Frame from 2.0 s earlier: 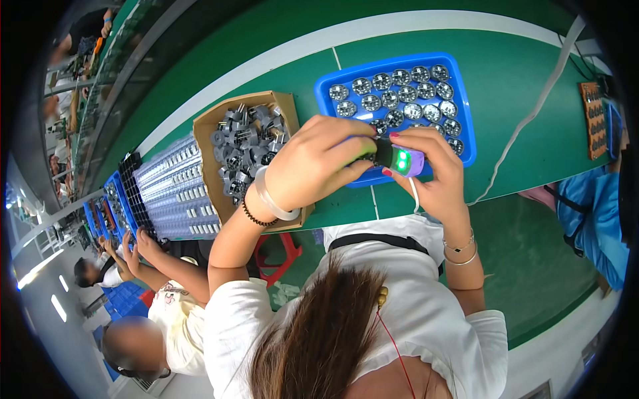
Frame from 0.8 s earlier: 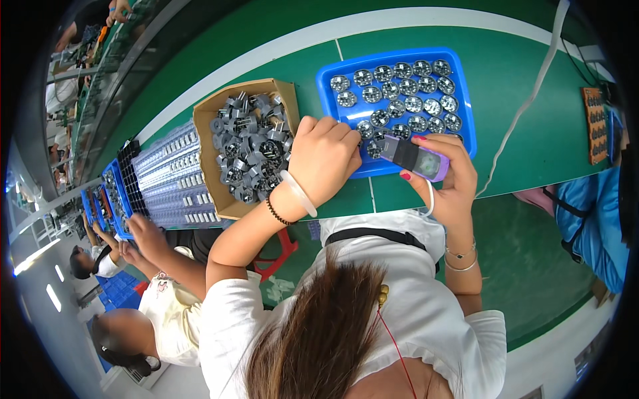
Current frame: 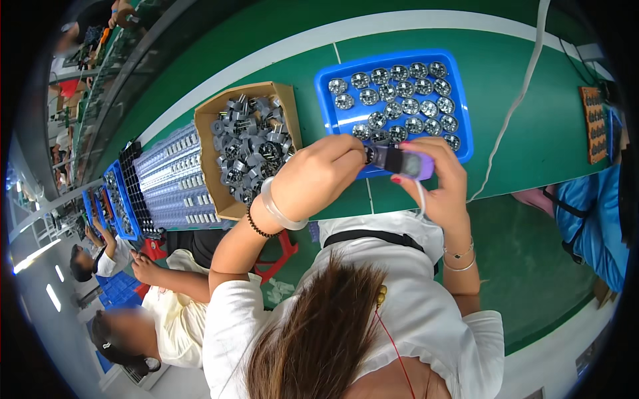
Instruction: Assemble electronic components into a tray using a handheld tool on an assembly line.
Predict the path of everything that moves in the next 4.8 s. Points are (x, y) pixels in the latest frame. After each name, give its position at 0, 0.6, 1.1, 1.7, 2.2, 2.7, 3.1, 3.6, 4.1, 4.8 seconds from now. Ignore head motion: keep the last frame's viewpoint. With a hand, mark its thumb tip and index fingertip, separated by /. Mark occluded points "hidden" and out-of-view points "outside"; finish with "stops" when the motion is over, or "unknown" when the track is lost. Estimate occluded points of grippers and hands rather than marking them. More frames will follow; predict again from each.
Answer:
purple and black corded tester: (402, 162) (481, 121) (497, 83) (493, 3) outside (489, 77) (501, 115) (490, 121) (493, 142) (516, 181)
blue tray of loosely arranged components: (393, 112) (399, 111) (423, 68) outside outside stops
blue tray of neatly arranged components: hidden outside outside outside outside (413, 78) (410, 123) (403, 131) (404, 139) (406, 120)
left hand: (358, 169)/(359, 162) (307, 26)/(302, 23) (279, 2)/(274, 2) (270, 17)/(266, 10) (275, 28)/(274, 19) (337, 114)/(331, 91) (357, 162)/(347, 140) (351, 147)/(331, 108) (341, 112)/(348, 89) (338, 135)/(340, 132)
right hand: (394, 179)/(406, 147) (461, 120)/(467, 108) (479, 83)/(485, 79) (478, 2)/(485, 2) outside (470, 72)/(470, 56) (486, 110)/(494, 82) (474, 119)/(478, 91) (478, 142)/(481, 111) (504, 168)/(512, 147)

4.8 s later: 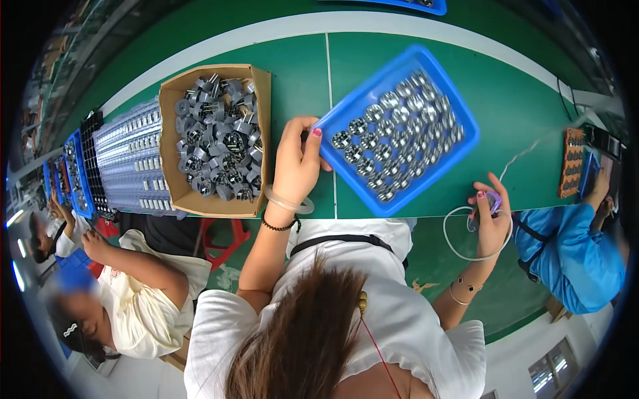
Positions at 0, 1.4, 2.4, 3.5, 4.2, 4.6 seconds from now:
purple and black corded tester: (487, 204) (474, 157) (461, 134) (446, 136) (450, 154) (447, 155)
blue tray of neatly arranged components: (395, 131) (392, 137) (386, 150) stops
left hand: (319, 133)/(322, 130) (338, 119)/(332, 87) (359, 126)/(370, 116) (410, 125)/(407, 122) (381, 154)/(388, 146) (385, 150)/(389, 144)
right hand: (479, 191)/(488, 172) (458, 152)/(463, 129) (453, 133)/(455, 121) (445, 137)/(440, 125) (448, 152)/(447, 144) (447, 152)/(444, 146)

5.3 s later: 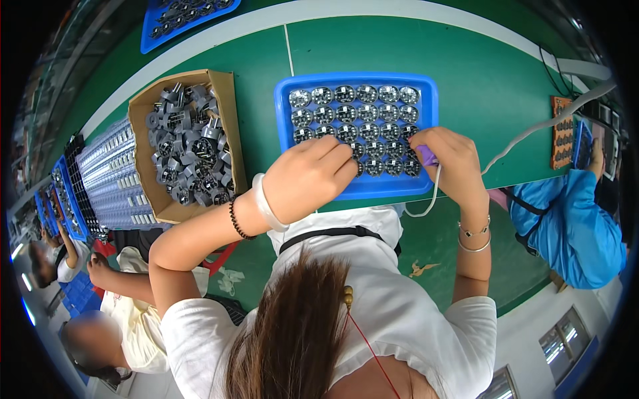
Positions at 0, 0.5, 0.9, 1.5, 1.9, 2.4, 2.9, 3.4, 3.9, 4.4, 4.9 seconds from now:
purple and black corded tester: (425, 155) (429, 170) (436, 170) (455, 104) (480, 105) (477, 130) (452, 124) (451, 125) (469, 128) (460, 140) (449, 144)
round grey plug component: (408, 95) (408, 95) (408, 95) (431, 97) (426, 94) (336, 64) hidden hidden hidden hidden hidden
round grey plug component: (408, 114) (408, 114) (408, 114) (408, 114) (408, 114) (408, 114) (408, 114) (430, 117) (223, 90) hidden hidden
round grey plug component: (409, 132) (409, 132) (409, 132) (409, 132) (409, 132) (409, 132) (409, 132) (409, 132) (409, 132) (413, 132) (431, 135)
left hand: (332, 180)/(345, 166) (343, 194)/(350, 185) (363, 129)/(362, 124) (411, 107)/(408, 102) (413, 101)/(410, 100) (318, 85)/(313, 76) (317, 121)/(311, 108) (414, 124)/(412, 120) (228, 102)/(221, 100) (393, 144)/(391, 135) (414, 143)/(410, 140)
right hand: (423, 151)/(420, 145) (424, 167)/(425, 162) (421, 164)/(426, 161) (434, 114)/(462, 85) (464, 111)/(499, 95) (460, 137)/(497, 113) (434, 136)/(460, 105) (434, 137)/(459, 108) (457, 142)/(492, 115) (447, 154)/(474, 125) (433, 157)/(456, 128)

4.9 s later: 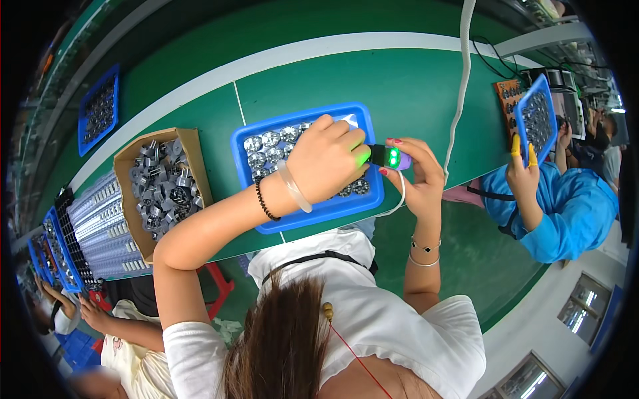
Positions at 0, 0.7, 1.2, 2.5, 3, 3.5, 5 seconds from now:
purple and black corded tester: (390, 158) (408, 164) (402, 173) (408, 190) (389, 181) (359, 118) (364, 138)
round grey plug component: (358, 171) (358, 171) (383, 169) hidden hidden hidden hidden
round grey plug component: (361, 187) (361, 187) hidden (376, 186) (347, 183) hidden hidden
round grey plug component: (328, 126) (328, 126) (328, 126) (328, 126) (328, 126) (334, 123) (352, 120)
left hand: (357, 164)/(352, 163) (231, 166)/(224, 159) (367, 181)/(363, 179) (368, 199)/(366, 198) (340, 196)/(341, 190) (220, 169)/(215, 151) (324, 147)/(329, 142)
right hand: (378, 174)/(393, 141) (398, 181)/(419, 146) (392, 190)/(404, 158) (398, 205)/(409, 177) (383, 195)/(396, 163) (355, 133)/(357, 104) (358, 153)/(362, 125)

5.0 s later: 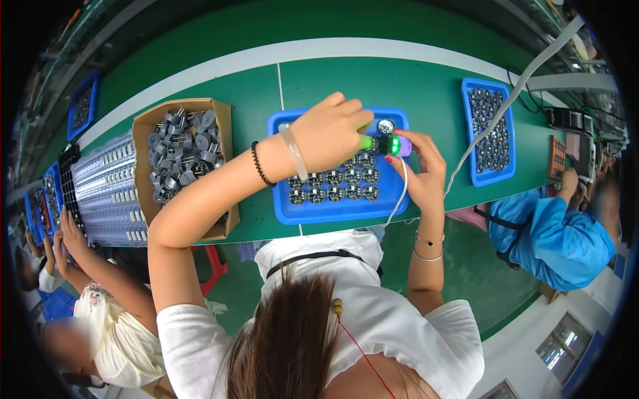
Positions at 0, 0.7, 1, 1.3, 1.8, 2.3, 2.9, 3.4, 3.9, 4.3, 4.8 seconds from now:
purple and black corded tester: (394, 146) (394, 161) (396, 161) (421, 163) (399, 183) (425, 189) (398, 199) (405, 149) (377, 127) (410, 137) (378, 141)
round grey plug component: (372, 145) (384, 143) stops
round grey plug component: (366, 160) (366, 160) (375, 159) (378, 159) (390, 159) stops
round grey plug component: (369, 176) (369, 176) (369, 176) (369, 176) (380, 177) (379, 174) (389, 175) stops
round grey plug component: (370, 193) (370, 193) (370, 193) (370, 193) (370, 193) (370, 193) (381, 194) (388, 189) stops
round grey plug component: (346, 126) (346, 126) (346, 126) (346, 126) (346, 126) (346, 126) (346, 126) (346, 126) (357, 128) (366, 125) (369, 125)
left hand: (355, 147)/(361, 143) (363, 148)/(376, 140) (356, 162)/(369, 159) (361, 164)/(373, 159) (357, 172)/(375, 168) (361, 182)/(375, 172) (360, 201)/(375, 194) (373, 199)/(391, 192) (329, 133)/(342, 125) (346, 130)/(361, 123) (338, 140)/(352, 137)
right hand: (386, 159)/(395, 132) (387, 175)/(396, 148) (390, 174)/(399, 148) (412, 176)/(429, 150) (393, 194)/(403, 171) (415, 200)/(432, 177) (393, 211)/(403, 188) (401, 163)/(416, 134) (373, 140)/(378, 115) (406, 148)/(422, 120) (375, 154)/(382, 127)

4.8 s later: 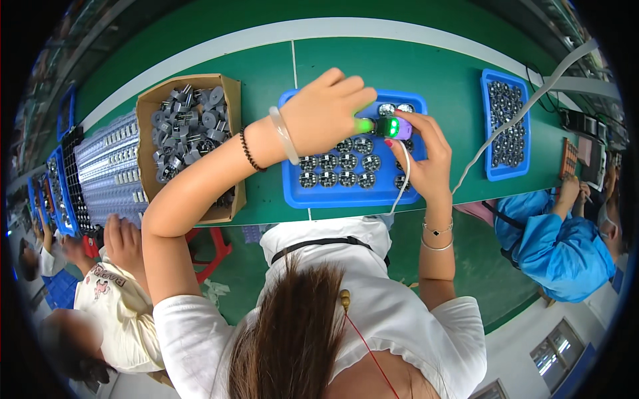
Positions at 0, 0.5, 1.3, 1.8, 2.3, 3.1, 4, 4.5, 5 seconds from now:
purple and black corded tester: (393, 128) (407, 149) (395, 150) (406, 171) (399, 173) (403, 192) (426, 161) (385, 110) (400, 113)
round grey plug component: (373, 127) (385, 127) (388, 128) (388, 128) (388, 128) (388, 128) (388, 128) hidden hidden
round grey plug component: (363, 145) (363, 145) (373, 146) (388, 149) stops
round grey plug component: (370, 163) (370, 163) (370, 163) (370, 163) (375, 165) (384, 164) (386, 167) stops
round grey plug component: (366, 180) (366, 180) (366, 180) (366, 180) (366, 180) (366, 180) (389, 189) stops
left hand: (352, 123)/(367, 121) (364, 126)/(383, 125) (342, 142)/(364, 142) (364, 147)/(385, 143) (359, 149)/(377, 138) (359, 165)/(383, 161) (369, 190)/(385, 184) (326, 131)/(335, 123) (333, 115)/(360, 111)
right hand: (389, 141)/(399, 114) (399, 162)/(414, 133) (390, 163)/(398, 136) (401, 182)/(410, 157) (396, 185)/(403, 159) (402, 204)/(412, 176) (420, 172)/(441, 143) (381, 124)/(385, 93) (397, 126)/(406, 97)

